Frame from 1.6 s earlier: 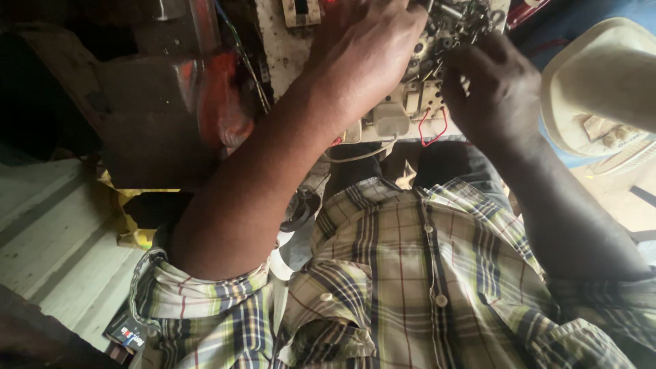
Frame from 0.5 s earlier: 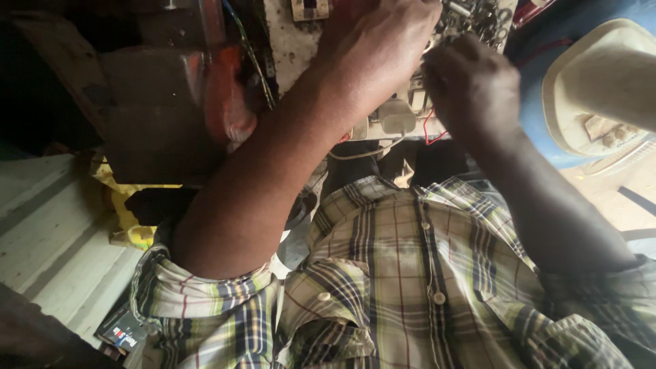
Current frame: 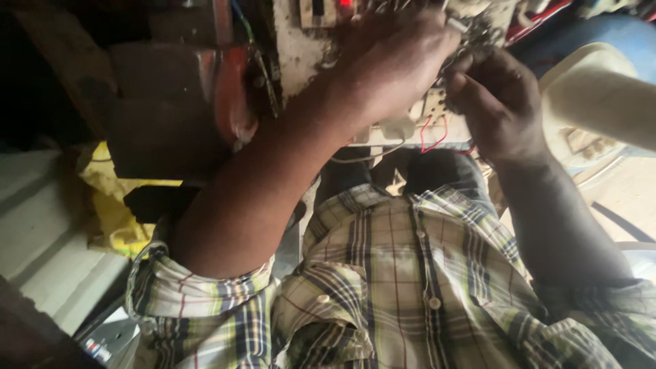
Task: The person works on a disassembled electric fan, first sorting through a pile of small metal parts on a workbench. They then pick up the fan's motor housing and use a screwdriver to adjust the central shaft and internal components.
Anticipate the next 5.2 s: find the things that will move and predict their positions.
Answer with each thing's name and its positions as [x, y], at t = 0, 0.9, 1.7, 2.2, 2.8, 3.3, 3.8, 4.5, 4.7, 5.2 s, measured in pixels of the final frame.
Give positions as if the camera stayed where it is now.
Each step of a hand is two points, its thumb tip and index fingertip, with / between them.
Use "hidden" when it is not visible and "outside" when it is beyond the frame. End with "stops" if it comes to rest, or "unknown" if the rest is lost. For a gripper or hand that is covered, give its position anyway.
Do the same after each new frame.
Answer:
cream table fan with blue base: [605, 105] [605, 105] [605, 105] [605, 105] [605, 105] outside outside outside outside outside
small dark screw: [452, 74] [465, 82] hidden hidden hidden hidden hidden hidden hidden hidden
left hand: [428, 57]/[434, 51] [461, 85]/[447, 70] [452, 1]/outside outside outside outside outside outside outside outside
right hand: [457, 82]/[453, 80] [468, 89]/[471, 81] [481, 143]/[475, 132] [524, 216]/[524, 216] [556, 232]/[564, 232] outside outside outside outside outside

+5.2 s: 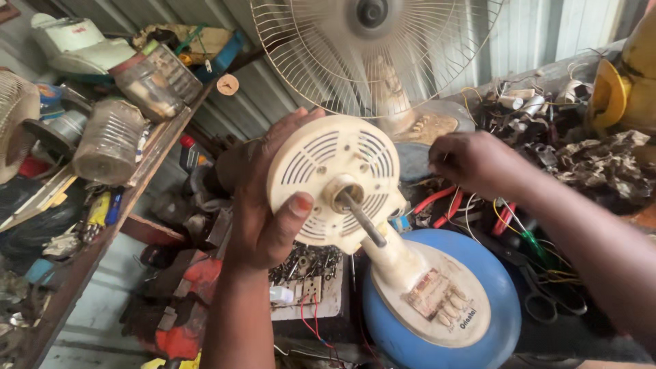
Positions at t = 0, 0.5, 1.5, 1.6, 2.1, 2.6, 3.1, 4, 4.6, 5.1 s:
small dark screw: hidden [403, 211] [396, 205] [397, 200] [392, 207] [391, 207] [427, 222] [363, 207] stops
left hand: [306, 197]/[305, 121] [301, 201]/[298, 126] [314, 226]/[300, 133] [321, 224]/[300, 133] [311, 192]/[302, 134] [311, 189]/[302, 133] [310, 193]/[303, 134] [308, 195]/[297, 134] [312, 198]/[292, 137] [313, 194]/[295, 140]
right hand: [435, 168]/[439, 162] [414, 215]/[402, 201] [406, 203]/[395, 192] [407, 201]/[395, 190] [402, 206]/[390, 196] [405, 207]/[394, 197] [445, 231]/[437, 220] [371, 217]/[370, 199] [372, 217]/[388, 192] [370, 215]/[390, 189]

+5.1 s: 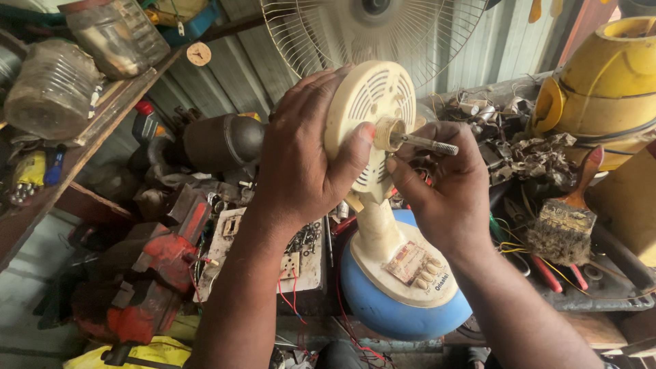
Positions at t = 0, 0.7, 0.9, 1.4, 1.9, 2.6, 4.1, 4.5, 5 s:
cream table fan with blue base: [374, 210] [376, 209] [375, 209] [370, 210] [368, 209] [370, 207] [385, 202] [381, 204] [370, 212]
left hand: [367, 126]/[350, 75] [367, 126]/[348, 78] [367, 126]/[348, 77] [365, 127]/[347, 79] [367, 128]/[343, 78] [367, 129]/[345, 81] [350, 138]/[343, 91] [346, 140]/[343, 116] [375, 140]/[348, 107]
right hand: [393, 164]/[416, 139] [392, 162]/[418, 132] [395, 160]/[420, 129] [398, 160]/[425, 135] [394, 157]/[413, 125] [397, 154]/[403, 129] [396, 151]/[397, 146] [401, 153]/[412, 112] [412, 147]/[426, 101]

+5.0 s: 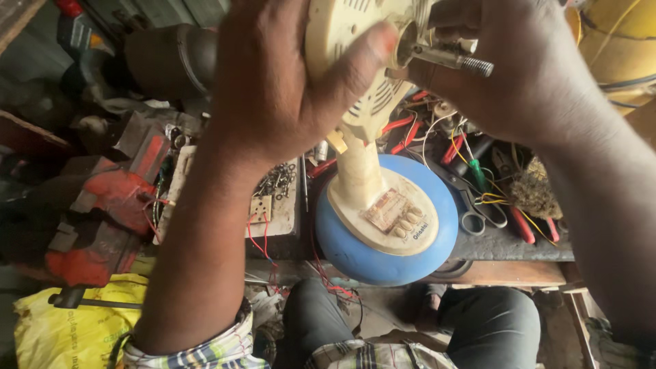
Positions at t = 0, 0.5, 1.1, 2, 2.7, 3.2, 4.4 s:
cream table fan with blue base: [358, 156] [369, 149] [373, 153] [383, 151] [393, 140] [387, 142] [387, 147]
green-handled screwdriver: [475, 166] [475, 166] [475, 166] hidden [477, 139] [461, 131] [458, 123]
left hand: [377, 51]/outside [384, 84]/[262, 6] [375, 82]/[280, 16] [371, 87]/[282, 18] [375, 85]/[277, 2] [372, 86]/[274, 10] [367, 89]/[282, 28]
right hand: [417, 74]/[448, 4] [408, 70]/outside [406, 64]/outside [481, 166]/[483, 159] [495, 144]/[512, 129] [466, 141]/[480, 122] [475, 149]/[470, 124]

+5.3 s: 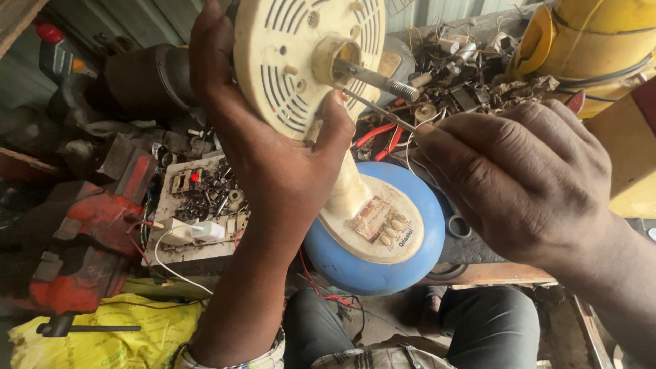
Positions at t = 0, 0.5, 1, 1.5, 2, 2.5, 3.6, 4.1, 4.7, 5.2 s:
cream table fan with blue base: [343, 166] [344, 168] [343, 167] [338, 168] [331, 169] [297, 178] [265, 190] [286, 188] [285, 183] [290, 183]
green-handled screwdriver: [420, 132] [421, 131] [423, 128] [428, 119] [419, 133] [421, 138] [425, 128] [421, 131] [424, 126] [429, 124]
left hand: [321, 115]/[226, 56] [323, 116]/[229, 57] [322, 115]/[231, 56] [320, 115]/[235, 51] [317, 121]/[228, 46] [281, 60]/[294, 16] [253, 80]/outside [270, 71]/outside [259, 76]/outside [260, 76]/outside
right hand: [419, 163]/[424, 134] [410, 156]/[428, 125] [415, 154]/[444, 121] [424, 144]/[450, 122] [420, 148]/[430, 126] [411, 163]/[438, 135] [420, 153]/[448, 126] [434, 156]/[463, 122] [458, 145]/[522, 114] [471, 140]/[530, 102]

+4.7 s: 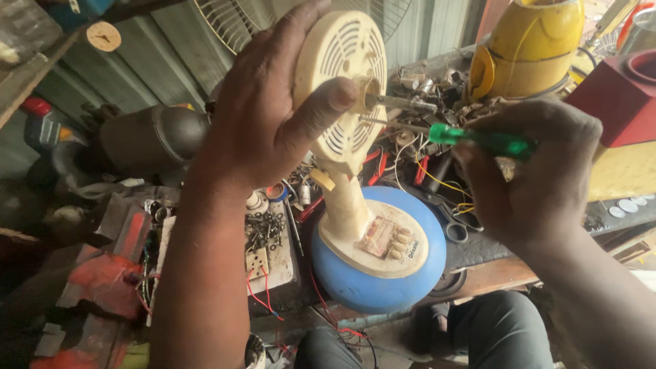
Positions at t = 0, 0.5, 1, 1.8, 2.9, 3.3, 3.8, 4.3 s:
cream table fan with blue base: [342, 187] [351, 183] [350, 185] [350, 184] [352, 181] [349, 180] [343, 183] [330, 181]
left hand: [343, 96]/[319, 2] [345, 96]/[328, 6] [346, 96]/[328, 13] [344, 100]/[326, 11] [336, 107]/[329, 27] [313, 57]/[335, 44] [285, 37]/[304, 41] [278, 61]/[294, 58]
right hand: [464, 143]/[511, 111] [471, 140]/[511, 104] [460, 144]/[501, 107] [451, 153]/[507, 108] [446, 160]/[454, 134] [446, 158]/[438, 141] [456, 161]/[446, 123] [469, 152]/[468, 123]

